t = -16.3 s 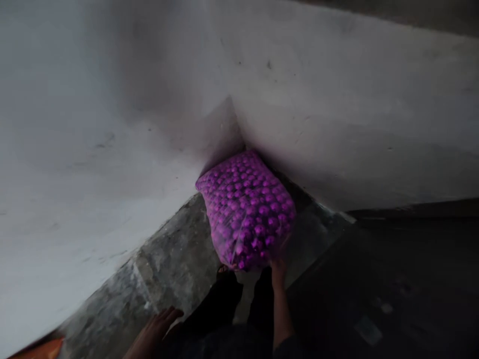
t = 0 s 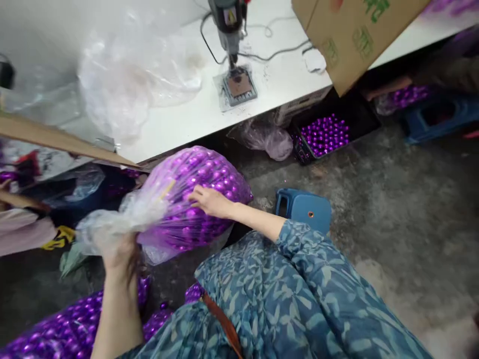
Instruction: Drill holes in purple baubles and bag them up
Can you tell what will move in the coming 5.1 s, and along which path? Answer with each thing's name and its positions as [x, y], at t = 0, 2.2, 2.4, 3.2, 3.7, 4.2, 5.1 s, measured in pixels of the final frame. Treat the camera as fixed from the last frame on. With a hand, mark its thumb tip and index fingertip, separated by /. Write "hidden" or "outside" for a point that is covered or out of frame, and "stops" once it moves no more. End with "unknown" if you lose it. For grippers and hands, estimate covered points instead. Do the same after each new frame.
clear bag of purple baubles: hidden hidden hidden [196, 164] [190, 163] [182, 175] [182, 172]
yellow tie strip: hidden [275, 202] [279, 157] [287, 21] stops
yellow tie strip: hidden hidden hidden [179, 159] [163, 174] [171, 149] [178, 174]
right hand: [194, 202]/[193, 200] [276, 197]/[273, 197] [285, 147]/[283, 147] [305, 33]/[310, 28] [212, 144]/[212, 151] [158, 134]/[165, 147] [181, 177]/[184, 173]

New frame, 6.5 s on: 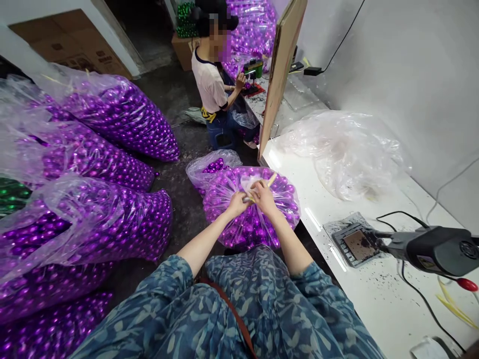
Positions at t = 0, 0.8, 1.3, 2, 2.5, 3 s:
yellow tie strip: [258, 190] [265, 197] [257, 199] [255, 199] [275, 207] [274, 204]
right hand: [248, 190]/[248, 189] [255, 196]/[253, 198] [255, 197]/[254, 196] [252, 198]/[250, 196] [252, 199]/[249, 198] [256, 199]/[254, 200]

